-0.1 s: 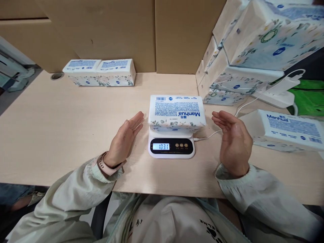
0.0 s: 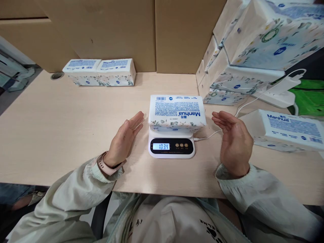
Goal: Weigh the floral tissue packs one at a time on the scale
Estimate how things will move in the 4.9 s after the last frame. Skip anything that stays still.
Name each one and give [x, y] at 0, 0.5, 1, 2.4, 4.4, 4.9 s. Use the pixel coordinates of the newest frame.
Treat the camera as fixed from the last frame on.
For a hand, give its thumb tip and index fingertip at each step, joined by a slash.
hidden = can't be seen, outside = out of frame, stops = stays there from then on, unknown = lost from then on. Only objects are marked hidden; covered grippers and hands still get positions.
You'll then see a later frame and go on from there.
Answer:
left hand: [128, 117]/[143, 113] [128, 116]/[144, 112] [128, 117]/[144, 113] [127, 116]/[144, 113] [83, 60]/[61, 29] [298, 112]/[313, 117]
right hand: [235, 121]/[221, 113] [238, 122]/[219, 116] [237, 122]/[220, 119] [236, 123]/[218, 120] [169, 62]/[152, 47] outside/[323, 132]

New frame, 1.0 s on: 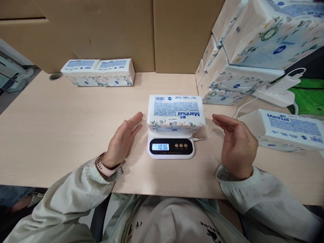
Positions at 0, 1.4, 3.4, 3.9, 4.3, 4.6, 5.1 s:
floral tissue pack: [283, 132] [283, 132] [283, 132] [287, 131] [249, 116] [176, 115] [175, 113]
left hand: [126, 117]/[143, 114] [126, 117]/[143, 114] [81, 61]/[57, 29] [298, 112]/[313, 117] [223, 102]/[223, 105] [139, 106]/[156, 109] [121, 113]/[135, 110]
right hand: [237, 122]/[219, 119] [236, 123]/[218, 120] [165, 61]/[148, 46] outside unknown

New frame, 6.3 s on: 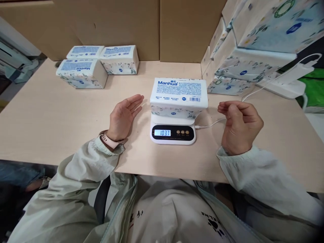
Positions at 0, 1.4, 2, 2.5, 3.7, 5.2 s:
floral tissue pack: [179, 98] [119, 78] [112, 74] stops
floral tissue pack: [283, 24] [283, 24] [283, 24] [221, 40] [179, 97] [56, 24]
left hand: [126, 97]/[142, 97] [117, 84]/[109, 73] outside/[220, 15] [187, 44]/[210, 33] [130, 101]/[140, 103] [31, 10]/[23, 6]
right hand: [228, 104]/[226, 104] [127, 83]/[121, 75] unknown

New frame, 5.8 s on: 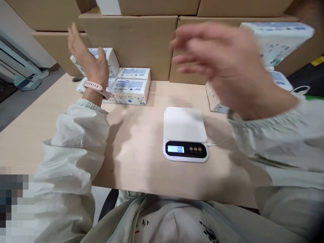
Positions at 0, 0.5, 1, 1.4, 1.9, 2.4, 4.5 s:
floral tissue pack: [279, 81] [258, 84] [208, 113] [192, 114] stops
floral tissue pack: [219, 103] [219, 103] [219, 103] [219, 103] [219, 103] [219, 103] [236, 100]
left hand: [106, 43]/[74, 25] [241, 62]/[256, 79] [185, 119]/[195, 111] [151, 115]/[160, 112] [151, 115]/[161, 114] [149, 116]/[160, 116] [240, 72]/[243, 83]
right hand: [157, 52]/[148, 51] [293, 80]/[275, 83] [226, 131]/[215, 105] [242, 133]/[252, 115] [239, 134]/[247, 120] [237, 134]/[235, 124] [258, 92]/[248, 97]

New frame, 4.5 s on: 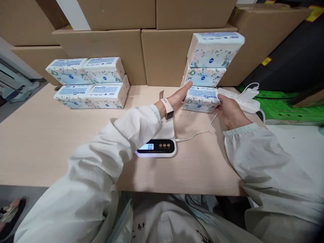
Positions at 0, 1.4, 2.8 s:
floral tissue pack: [201, 99] [155, 114] [155, 114]
left hand: [194, 76]/[203, 85] [114, 117]/[126, 115] [114, 118]/[125, 117]
right hand: [215, 91]/[210, 96] [196, 133]/[187, 125] [189, 133]/[187, 129]

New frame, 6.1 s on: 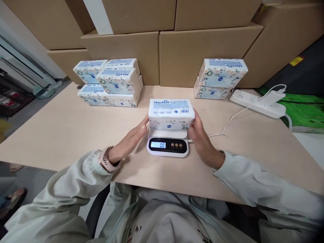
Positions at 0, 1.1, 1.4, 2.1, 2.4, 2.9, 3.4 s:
floral tissue pack: [171, 114] [171, 114] [171, 114] [171, 114] [171, 115] [141, 79] [114, 47]
left hand: [148, 125]/[158, 113] [131, 115]/[143, 117] [132, 116]/[143, 118] [133, 116]/[144, 119] [140, 120]/[148, 112] [122, 91]/[128, 73] [98, 36]/[94, 34]
right hand: [188, 130]/[191, 106] [205, 128]/[204, 114] [205, 129]/[200, 118] [206, 128]/[196, 121] [204, 126]/[194, 117] [156, 98]/[153, 74] [130, 45]/[128, 39]

